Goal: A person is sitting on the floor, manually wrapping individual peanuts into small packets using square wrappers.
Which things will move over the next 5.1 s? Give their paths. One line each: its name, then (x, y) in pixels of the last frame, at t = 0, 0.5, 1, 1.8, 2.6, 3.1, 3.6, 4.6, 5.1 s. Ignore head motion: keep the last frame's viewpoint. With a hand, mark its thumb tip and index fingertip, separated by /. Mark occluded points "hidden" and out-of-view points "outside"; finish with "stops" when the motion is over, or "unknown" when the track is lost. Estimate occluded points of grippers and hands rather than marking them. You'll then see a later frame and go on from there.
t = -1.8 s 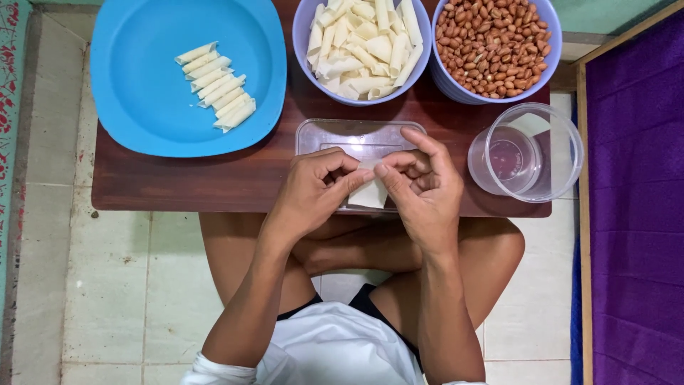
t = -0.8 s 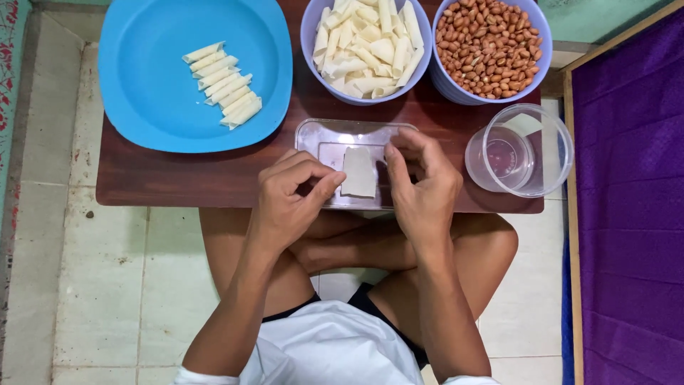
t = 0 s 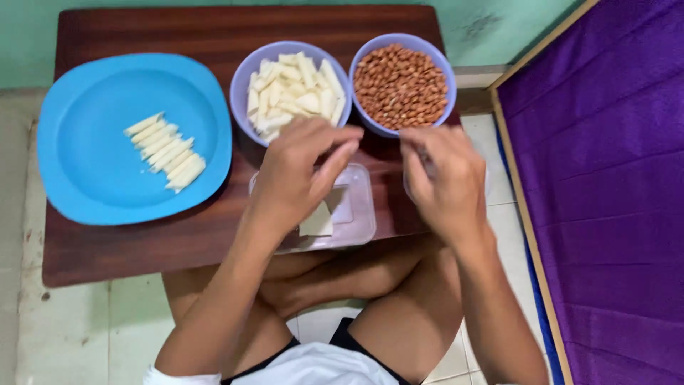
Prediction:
small pale square wrapper: (316, 219) (316, 219) (316, 219) (316, 219) (307, 206) (306, 205) (304, 207) (299, 209) (298, 212)
left hand: (355, 142)/(363, 135) (362, 82)/(387, 67) (341, 167)/(353, 160) (311, 227)/(314, 227) (310, 224)/(313, 225) (311, 223)/(312, 217) (312, 223)/(313, 222) (306, 224)/(306, 224) (305, 227)/(304, 227)
right hand: (406, 145)/(398, 135) (380, 106)/(374, 94) (362, 180)/(359, 176) (322, 228)/(311, 219) (322, 220)/(318, 219) (322, 217)/(315, 219) (322, 222)/(322, 220) (315, 220)/(317, 219) (318, 225)/(318, 224)

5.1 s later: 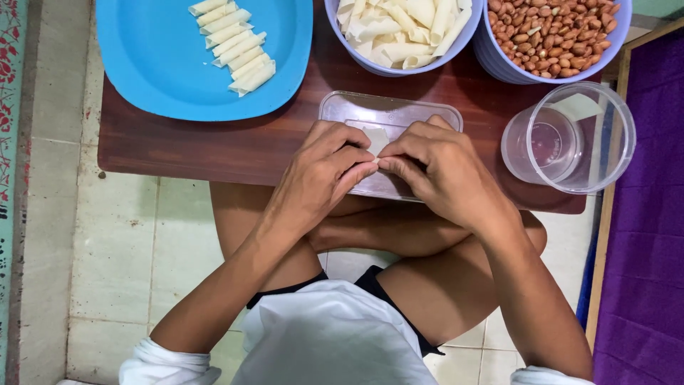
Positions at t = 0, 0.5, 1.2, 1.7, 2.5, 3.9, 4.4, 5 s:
small pale square wrapper: (376, 143) (376, 143) (375, 140) (373, 140) (370, 149) (475, 166) (478, 167) (463, 185)
left hand: (374, 162)/(371, 162) (374, 157)/(370, 159) (370, 154)/(369, 155) (370, 150)/(369, 149) (372, 145)/(368, 145) (474, 178)/(462, 167) (479, 182)/(465, 166) (474, 204)/(460, 161)
right hand: (387, 164)/(387, 163) (383, 163)/(380, 157) (380, 157)/(378, 156) (380, 151)/(379, 155) (377, 147)/(378, 144) (553, 173)/(548, 171) (497, 194)/(493, 178) (475, 203)/(471, 190)

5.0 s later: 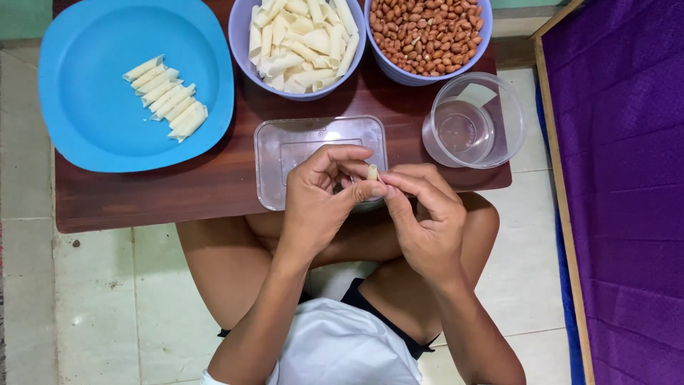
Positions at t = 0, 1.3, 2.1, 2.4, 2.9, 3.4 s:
small pale square wrapper: (372, 174) (321, 177) (310, 168) (303, 169) (310, 165) (311, 169)
left hand: (389, 189)/(370, 155) (313, 182)/(313, 176) (306, 173)/(310, 167) (305, 175)/(307, 160) (300, 172)/(305, 164) (302, 176)/(306, 170)
right hand: (384, 187)/(378, 177) (323, 186)/(313, 173) (319, 169)/(313, 167) (318, 167)/(312, 165) (317, 173)/(313, 160) (321, 176)/(320, 171)

